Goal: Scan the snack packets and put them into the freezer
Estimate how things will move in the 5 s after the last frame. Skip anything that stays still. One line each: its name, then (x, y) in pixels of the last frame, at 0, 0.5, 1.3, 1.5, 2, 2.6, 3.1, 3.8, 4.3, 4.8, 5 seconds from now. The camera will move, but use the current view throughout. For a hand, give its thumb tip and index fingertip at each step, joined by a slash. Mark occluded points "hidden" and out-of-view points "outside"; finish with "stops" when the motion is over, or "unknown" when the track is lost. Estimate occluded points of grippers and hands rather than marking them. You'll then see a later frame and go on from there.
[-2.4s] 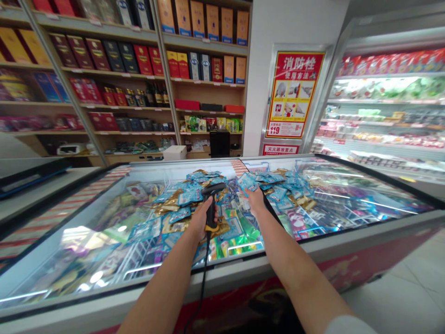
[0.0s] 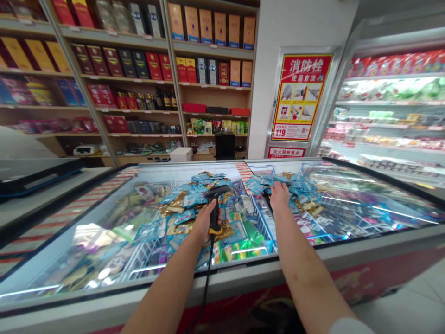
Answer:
blue snack packet: hidden hidden (246, 192) (243, 194) (240, 194) (242, 192) (251, 188) (261, 188) hidden hidden hidden
right hand: (275, 183)/(279, 181) (241, 240)/(230, 218) (248, 189)/(248, 187) (244, 196)/(245, 195) (244, 196)/(245, 190) (245, 196)/(248, 190) (250, 192)/(257, 194) (259, 191)/(258, 188) (230, 206)/(230, 198) (243, 200)/(245, 194) (239, 204)/(242, 195)

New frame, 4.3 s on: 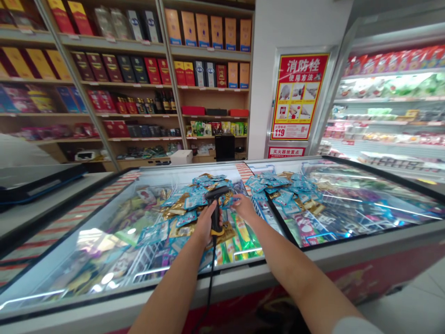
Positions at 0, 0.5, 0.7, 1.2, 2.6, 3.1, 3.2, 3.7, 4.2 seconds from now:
blue snack packet: (232, 201) (238, 200) (239, 200) (248, 188) (243, 193) (270, 192) (276, 190) hidden hidden
right hand: (231, 207)/(231, 199) (244, 201)/(245, 194) (241, 205)/(243, 196) (245, 195)/(249, 191) (244, 195)/(244, 193) (264, 188)/(267, 184) (271, 188)/(275, 184) (228, 200)/(228, 201) (229, 200)/(229, 195)

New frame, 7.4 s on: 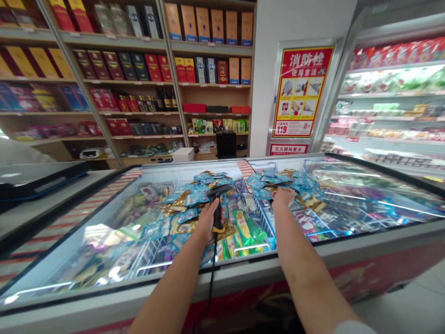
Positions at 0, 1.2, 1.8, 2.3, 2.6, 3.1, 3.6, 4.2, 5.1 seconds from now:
black and yellow barcode scanner: (218, 205) (187, 201) (189, 206) (193, 203) (194, 203) (196, 204) (203, 199) (206, 200) (212, 203)
bunch of blue and gold snack packets: (212, 179) (212, 179) (205, 180) (210, 199) (210, 200) (227, 202) stops
left hand: (221, 199)/(220, 207) (186, 197)/(193, 197) (188, 198)/(197, 205) (190, 195)/(200, 203) (193, 196)/(201, 205) (196, 198)/(202, 200) (204, 192)/(209, 198) (207, 194)/(212, 199) (214, 196)/(217, 207)
right hand: (278, 182)/(282, 180) (236, 182)/(234, 178) (193, 175)/(202, 172) (201, 188)/(206, 184) (207, 186)/(210, 184) (239, 194)/(239, 192) unknown

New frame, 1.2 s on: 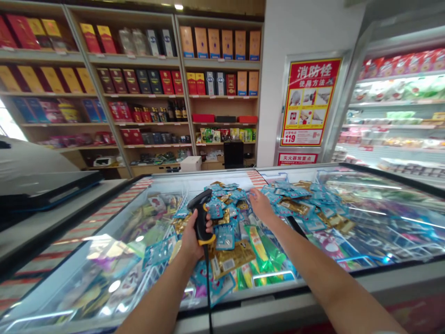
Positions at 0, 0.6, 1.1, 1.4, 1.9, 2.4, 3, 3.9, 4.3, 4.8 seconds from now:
black and yellow barcode scanner: (201, 215) (203, 221) (208, 219) (209, 219) (210, 220) (218, 214) (221, 215) (227, 219) stops
bunch of blue and gold snack packets: (226, 194) (217, 192) (224, 214) (227, 216) (248, 220) stops
left hand: (200, 211)/(207, 211) (202, 213)/(211, 220) (205, 211)/(215, 219) (208, 211)/(216, 221) (211, 213)/(217, 215) (220, 206)/(224, 213) (223, 208)/(228, 214) (230, 211)/(233, 224) stops
right hand: (250, 195)/(248, 190) (205, 186)/(212, 182) (213, 200)/(217, 195) (220, 199)/(222, 195) (254, 207)/(253, 205) unknown

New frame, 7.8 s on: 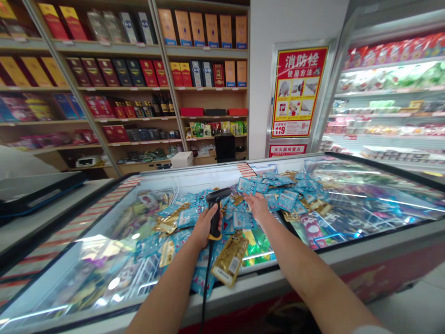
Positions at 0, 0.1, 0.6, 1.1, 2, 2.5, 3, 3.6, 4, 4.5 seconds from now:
blue snack packet: (247, 186) (247, 185) (245, 185) (264, 190) hidden hidden hidden hidden hidden hidden
blue snack packet: (243, 220) (243, 220) (243, 220) (243, 220) (243, 220) (241, 211) (242, 193) (243, 188) (244, 189) (259, 189)
right hand: (246, 192)/(253, 196) (246, 192)/(252, 196) (246, 191)/(252, 195) (264, 193)/(265, 190) (245, 201)/(247, 197) (246, 212)/(251, 210) (246, 195)/(251, 195) (247, 192)/(251, 193) (248, 192)/(252, 194) (259, 189)/(265, 192)

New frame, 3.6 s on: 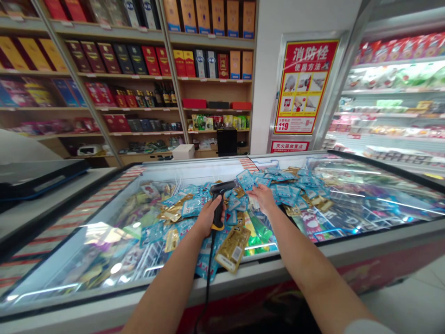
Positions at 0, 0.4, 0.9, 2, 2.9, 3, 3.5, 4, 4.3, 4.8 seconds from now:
blue snack packet: (246, 181) (247, 182) (262, 183) hidden hidden hidden hidden hidden hidden hidden
gold snack packet: (240, 192) (240, 192) (240, 192) (240, 192) (246, 192) (245, 192) (251, 184) (251, 176) (248, 173) (247, 174)
right hand: (249, 185)/(253, 187) (250, 186)/(254, 187) (261, 183)/(267, 186) (247, 191)/(247, 189) (250, 192)/(252, 190) (249, 193)/(251, 192) (259, 183)/(259, 182) stops

